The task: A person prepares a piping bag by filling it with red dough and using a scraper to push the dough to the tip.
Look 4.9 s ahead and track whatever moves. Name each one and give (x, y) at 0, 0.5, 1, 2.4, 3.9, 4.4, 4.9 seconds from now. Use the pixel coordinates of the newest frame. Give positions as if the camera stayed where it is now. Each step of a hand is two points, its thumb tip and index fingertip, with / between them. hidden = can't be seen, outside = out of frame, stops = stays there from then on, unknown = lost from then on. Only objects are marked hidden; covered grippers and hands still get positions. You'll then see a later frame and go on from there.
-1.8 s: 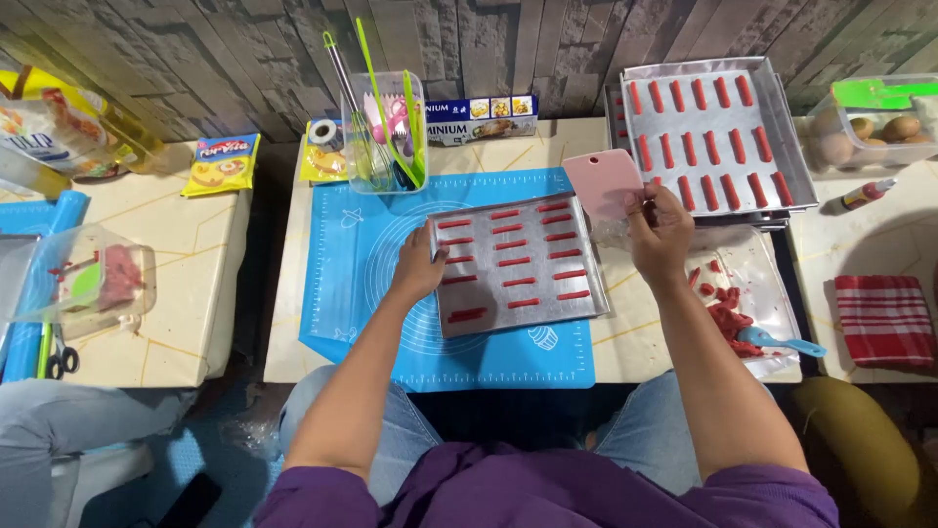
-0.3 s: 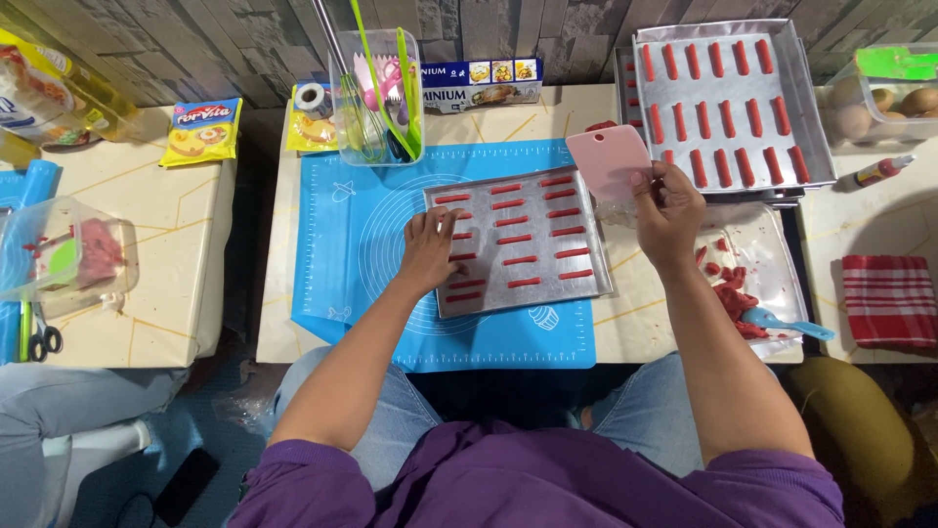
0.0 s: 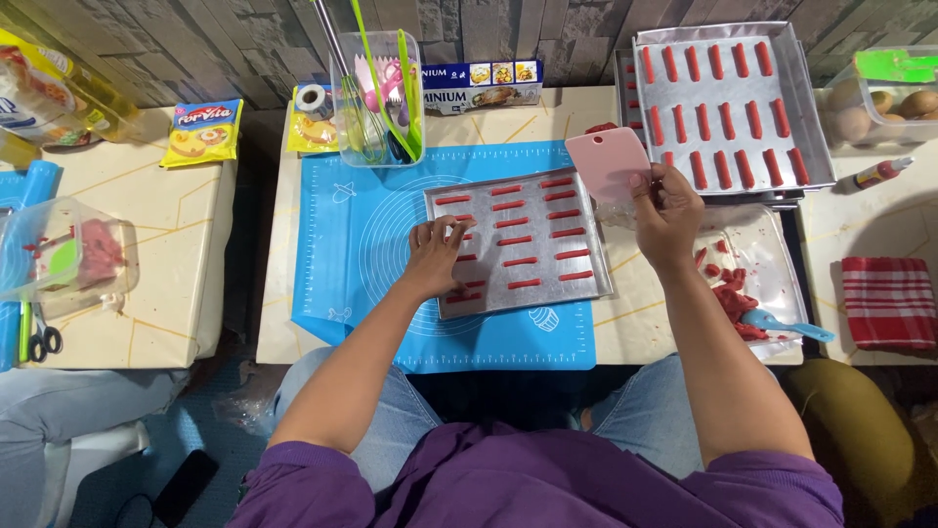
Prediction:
left hand: (468, 292)/(471, 224) (456, 264)/(459, 210) (472, 282)/(468, 222) (447, 270)/(448, 215) (453, 281)/(445, 214) (458, 267)/(458, 214) (465, 279)/(469, 225)

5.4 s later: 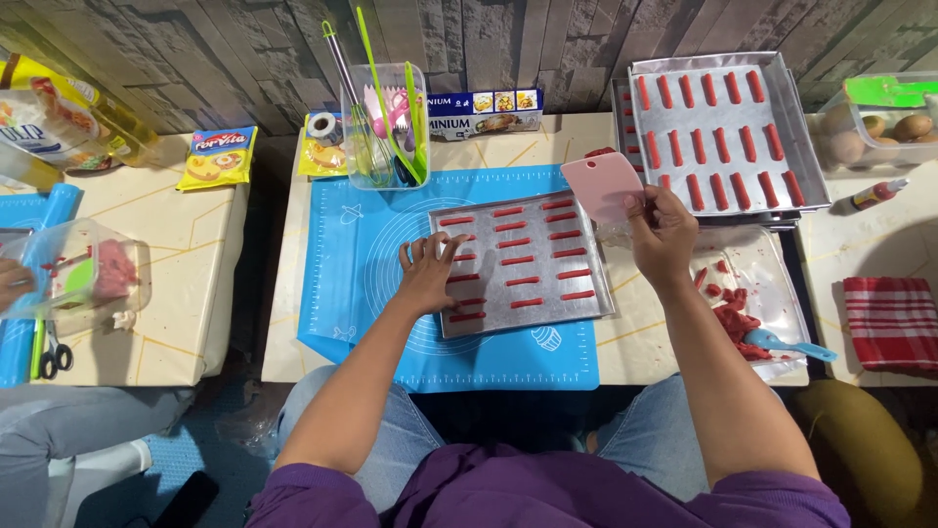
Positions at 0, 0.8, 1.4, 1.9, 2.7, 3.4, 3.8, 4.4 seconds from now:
pink plastic dough scraper: (604, 188) (603, 188) (601, 187) (602, 189) (591, 230) (598, 234) (584, 227) (565, 236)
left hand: (458, 308)/(466, 237) (478, 303)/(477, 241) (483, 318)/(482, 248) (480, 306)/(482, 246) (442, 261)/(418, 234) (440, 260)/(418, 238) (445, 260)/(425, 240) (447, 260)/(431, 243)
right hand: (631, 196)/(630, 199) (630, 195)/(629, 199) (629, 195)/(628, 199) (629, 197)/(628, 202) (607, 228)/(614, 221) (609, 250)/(623, 238) (593, 249)/(605, 236) (584, 252)/(587, 242)

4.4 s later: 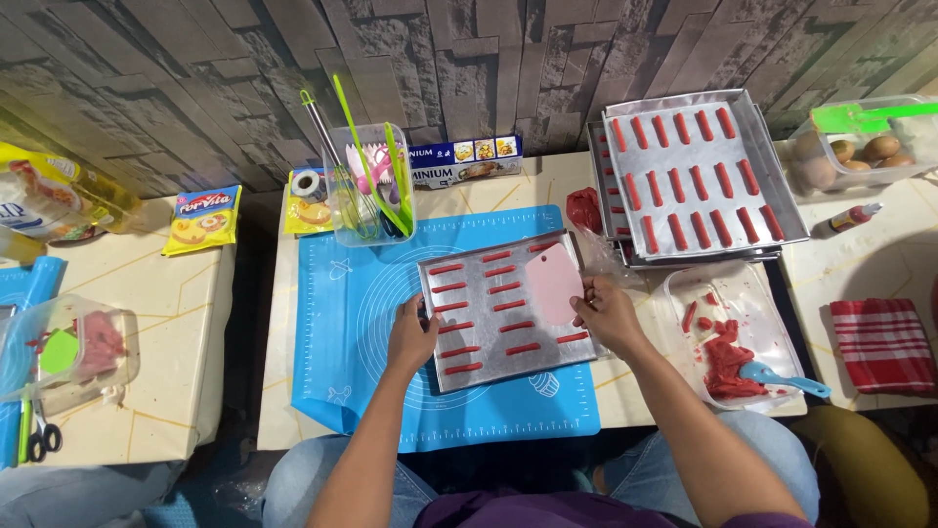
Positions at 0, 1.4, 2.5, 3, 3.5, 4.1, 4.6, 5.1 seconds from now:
pink plastic dough scraper: (554, 285) (544, 301) stops

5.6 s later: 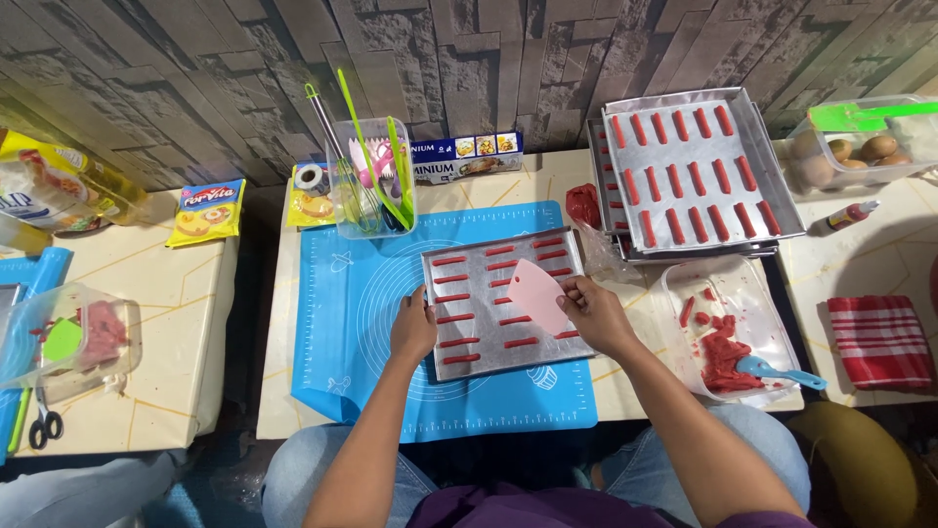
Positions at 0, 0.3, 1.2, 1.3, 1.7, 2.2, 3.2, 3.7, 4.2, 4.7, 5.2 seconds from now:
pink plastic dough scraper: (538, 298) (538, 297) (539, 297) (540, 296) (539, 297) (539, 299) (545, 275) (537, 280) stops

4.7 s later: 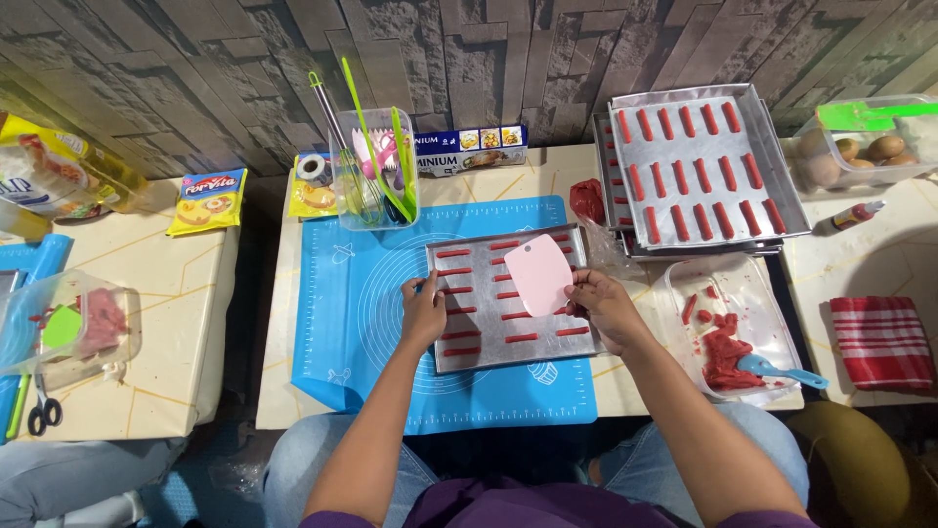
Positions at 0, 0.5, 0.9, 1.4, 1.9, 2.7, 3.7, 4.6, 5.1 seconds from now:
pink plastic dough scraper: (539, 274) (539, 274) (539, 275) (539, 275) (540, 276) (538, 276) (538, 276) (510, 307) (509, 312)
left hand: (439, 294)/(434, 273) (441, 294)/(435, 273) (440, 296)/(435, 271) (438, 296)/(436, 272) (439, 295)/(436, 271) (439, 296)/(438, 270) (445, 293)/(436, 269) (474, 289)/(475, 270) (482, 302)/(481, 289)
right hand: (564, 288)/(566, 281) (564, 290)/(565, 281) (564, 289)/(565, 281) (565, 289)/(564, 281) (564, 289)/(565, 281) (564, 290)/(565, 281) (564, 289)/(564, 282) (542, 310)/(537, 302) (537, 311)/(530, 307)

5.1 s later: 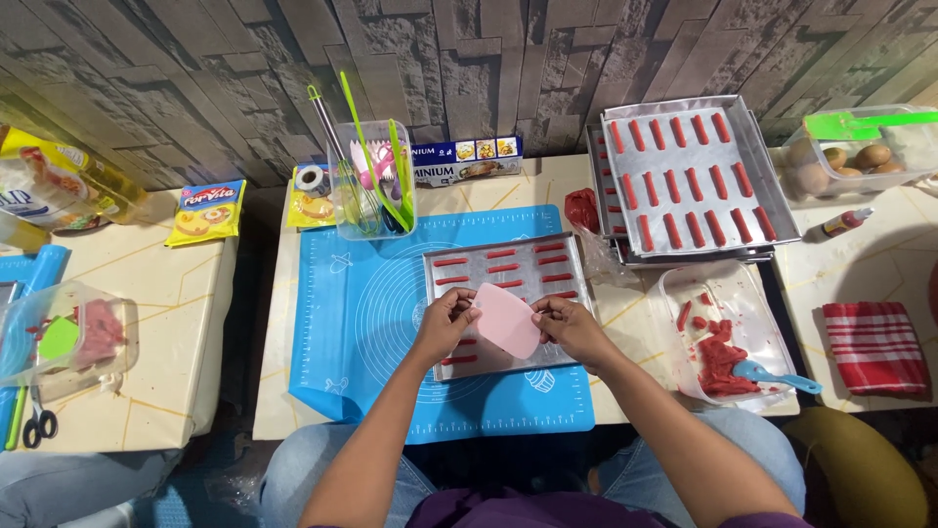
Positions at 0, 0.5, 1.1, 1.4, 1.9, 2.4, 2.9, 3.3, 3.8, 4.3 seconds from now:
pink plastic dough scraper: (506, 320) (499, 299) (508, 299) (511, 306) (520, 323) (535, 309) (609, 275) (632, 272) (581, 308) (579, 319)
left hand: (479, 310)/(479, 298) (468, 300)/(466, 289) (479, 305)/(472, 300) (483, 306)/(475, 299) (493, 318)/(486, 316) (491, 316)/(484, 318) (438, 279)/(446, 296) (433, 293)/(416, 285) stops
right hand: (533, 318)/(526, 314) (529, 308)/(522, 323) (529, 318)/(528, 322) (536, 309)/(530, 312) (534, 325)/(534, 324) (548, 313)/(555, 312) (620, 265)/(630, 273) (657, 250)/(660, 252) (592, 282)/(584, 296) (586, 297)/(583, 305)

